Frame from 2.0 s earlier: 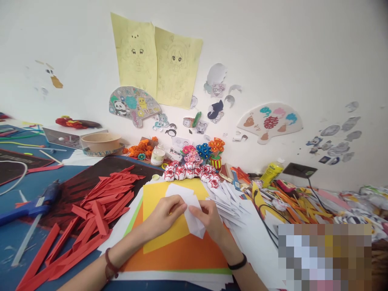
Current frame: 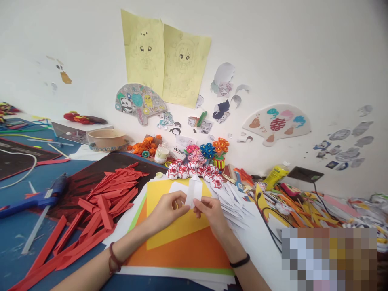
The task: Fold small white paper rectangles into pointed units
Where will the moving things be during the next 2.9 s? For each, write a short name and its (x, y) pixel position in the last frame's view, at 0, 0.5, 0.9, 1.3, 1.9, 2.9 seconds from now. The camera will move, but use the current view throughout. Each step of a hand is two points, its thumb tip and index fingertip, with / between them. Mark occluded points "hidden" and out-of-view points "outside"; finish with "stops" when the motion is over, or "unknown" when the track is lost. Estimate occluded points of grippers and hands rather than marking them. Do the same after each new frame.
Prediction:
left hand: (190, 206)/(188, 206) (182, 203)/(190, 208) (188, 202)/(187, 200) (192, 204)/(189, 199) (189, 198)/(185, 201) (189, 198)/(185, 205)
right hand: (194, 199)/(194, 210) (195, 201)/(198, 214) (191, 203)/(189, 204) (191, 202)/(189, 202) (191, 201)/(188, 199) (190, 204)/(186, 205)

